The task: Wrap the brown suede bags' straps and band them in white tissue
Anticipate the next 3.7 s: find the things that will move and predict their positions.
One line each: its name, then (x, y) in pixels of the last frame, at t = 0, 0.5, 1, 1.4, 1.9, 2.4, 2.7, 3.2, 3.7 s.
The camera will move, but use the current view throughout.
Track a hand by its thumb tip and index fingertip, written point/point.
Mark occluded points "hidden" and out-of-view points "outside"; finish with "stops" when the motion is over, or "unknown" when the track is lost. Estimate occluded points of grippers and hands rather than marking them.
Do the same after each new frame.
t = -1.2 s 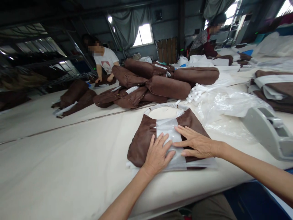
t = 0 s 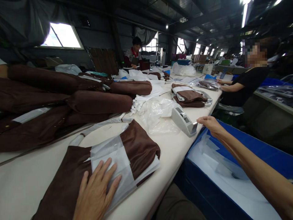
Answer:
strip of clear tape: (195, 123) (199, 140) (102, 173) (95, 164) (95, 163) (97, 161) (96, 161) hidden hidden
left hand: (117, 181)/(116, 166) (118, 179)/(116, 166) (120, 183)/(118, 168) (120, 184)/(116, 170) (120, 184)/(115, 171) (120, 184)/(116, 171) (121, 184)/(116, 171) (122, 184)/(117, 171) (99, 188)/(95, 168)
right hand: (195, 117)/(196, 121) (198, 134)/(204, 140) (105, 180)/(116, 179) (103, 163)/(106, 164) (104, 162)/(107, 162) (104, 163)/(106, 162) (104, 164)/(106, 163) (102, 168)/(94, 159) (111, 176)/(101, 162)

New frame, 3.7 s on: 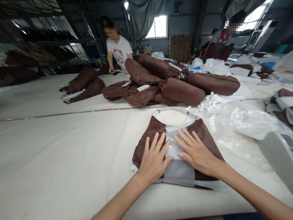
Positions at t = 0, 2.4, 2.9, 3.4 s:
brown suede bag with white tissue band: (179, 153) (159, 143) (160, 149) (160, 155)
right hand: (179, 155)/(174, 139) (189, 165)/(178, 147) unknown

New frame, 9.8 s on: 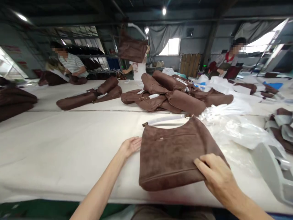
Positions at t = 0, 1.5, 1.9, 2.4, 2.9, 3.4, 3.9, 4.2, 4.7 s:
brown suede bag with wrapped strap: (176, 154) (143, 141) (143, 142) (147, 147) (149, 133) (157, 130) (163, 126) (161, 127) (154, 145)
small white tissue sheet: hidden hidden hidden hidden hidden hidden hidden (248, 148) (217, 165)
left hand: (134, 135)/(136, 135) (191, 156)/(185, 153) (183, 156)/(185, 155) (180, 145)/(179, 148) (181, 144)/(180, 144) (196, 151)/(196, 149) (194, 151)/(194, 153) (195, 150)/(195, 152) (191, 144)/(193, 147)
right hand: (205, 168)/(193, 161) (179, 174)/(177, 179) (196, 155)/(191, 153) (190, 156)/(186, 151) (180, 169)/(177, 167) (228, 140)/(227, 140) unknown

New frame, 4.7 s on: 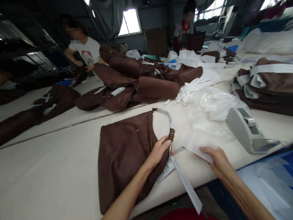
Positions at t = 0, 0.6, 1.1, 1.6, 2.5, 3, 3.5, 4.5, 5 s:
brown suede bag with wrapped strap: (128, 159) (127, 156) (126, 156) (127, 157) (127, 159) (124, 157) (127, 157) (134, 137) (135, 133)
small white tissue sheet: (201, 150) (170, 140) (174, 142) (174, 144) (168, 140) (168, 150) (167, 151) (174, 140) (173, 140)
left hand: (171, 139)/(175, 140) (171, 144)/(167, 148) (172, 145)/(172, 140) (171, 145)/(173, 140) (172, 147)/(174, 142) (168, 154)/(166, 149) (167, 148)/(170, 154) (175, 143)/(172, 148) (175, 143)/(172, 147)
right hand: (201, 147)/(203, 144) (175, 145)/(175, 140) (177, 149)/(176, 141) (183, 145)/(179, 145) (175, 144)/(168, 137) (173, 148)/(165, 149) (173, 146)/(165, 152) (264, 129)/(269, 136) (269, 126)/(271, 130)

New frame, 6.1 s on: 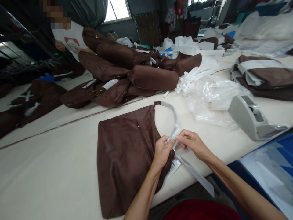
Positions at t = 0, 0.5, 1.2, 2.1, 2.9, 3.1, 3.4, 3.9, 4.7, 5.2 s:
brown suede bag with wrapped strap: (128, 159) (128, 151) (128, 145) (127, 151) (136, 162) (137, 154) (131, 148) (132, 155) (133, 161) (134, 170)
small white tissue sheet: (174, 137) (171, 138) (168, 139) (175, 136) (185, 145) stops
small white tissue sheet: hidden hidden hidden hidden hidden hidden hidden hidden (202, 109) (206, 127)
left hand: (177, 139)/(173, 143) (173, 139)/(173, 142) (170, 138)/(170, 139) (175, 140)/(170, 134) (158, 125)/(158, 122) (155, 109)/(153, 107) (155, 101)/(152, 97) (157, 129)/(159, 126) (162, 128)/(161, 131) (159, 126)/(159, 130)
right hand: (177, 136)/(181, 142) (175, 137)/(178, 141) (172, 136)/(174, 139) (170, 136)/(174, 142) (185, 114)/(184, 114) (170, 108)/(170, 105) (166, 106)/(164, 105) (178, 115)/(173, 116) (202, 110)/(206, 110) (206, 129)/(205, 125)

